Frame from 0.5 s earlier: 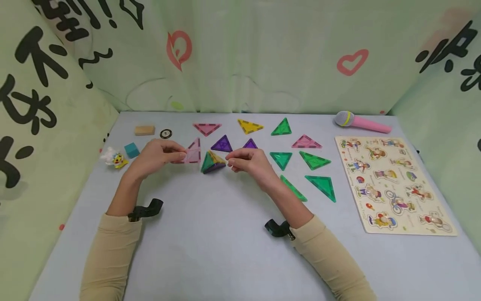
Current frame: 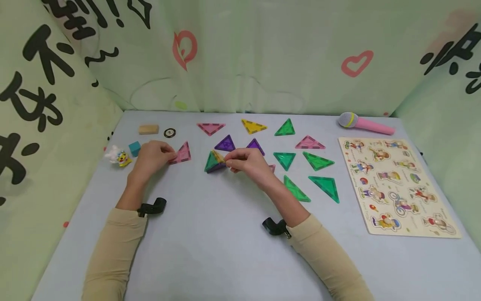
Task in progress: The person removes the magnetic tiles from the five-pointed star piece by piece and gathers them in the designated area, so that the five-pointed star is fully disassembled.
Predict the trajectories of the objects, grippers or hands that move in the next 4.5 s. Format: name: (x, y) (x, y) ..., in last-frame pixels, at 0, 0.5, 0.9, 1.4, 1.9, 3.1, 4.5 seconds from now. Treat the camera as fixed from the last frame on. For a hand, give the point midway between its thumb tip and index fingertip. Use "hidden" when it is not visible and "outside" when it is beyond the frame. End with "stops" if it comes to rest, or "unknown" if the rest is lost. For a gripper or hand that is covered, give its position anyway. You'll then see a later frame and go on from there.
yellow triangular magnetic tile: (218, 156) (221, 159) (228, 161) (227, 162) (231, 162) (189, 177) (189, 177)
green triangular magnetic tile: (210, 162) (212, 162) (213, 163) (213, 165) (213, 171) (226, 199) (221, 209)
purple triangular magnetic tile: (217, 167) (218, 167) (219, 169) (219, 170) (222, 174) (234, 198) (233, 166)
left hand: (184, 154) (226, 163) (227, 164) (226, 166) (226, 175) (238, 202) (225, 202)
right hand: (232, 161) (228, 160) (227, 164) (227, 166) (245, 153) (240, 174) (250, 165)

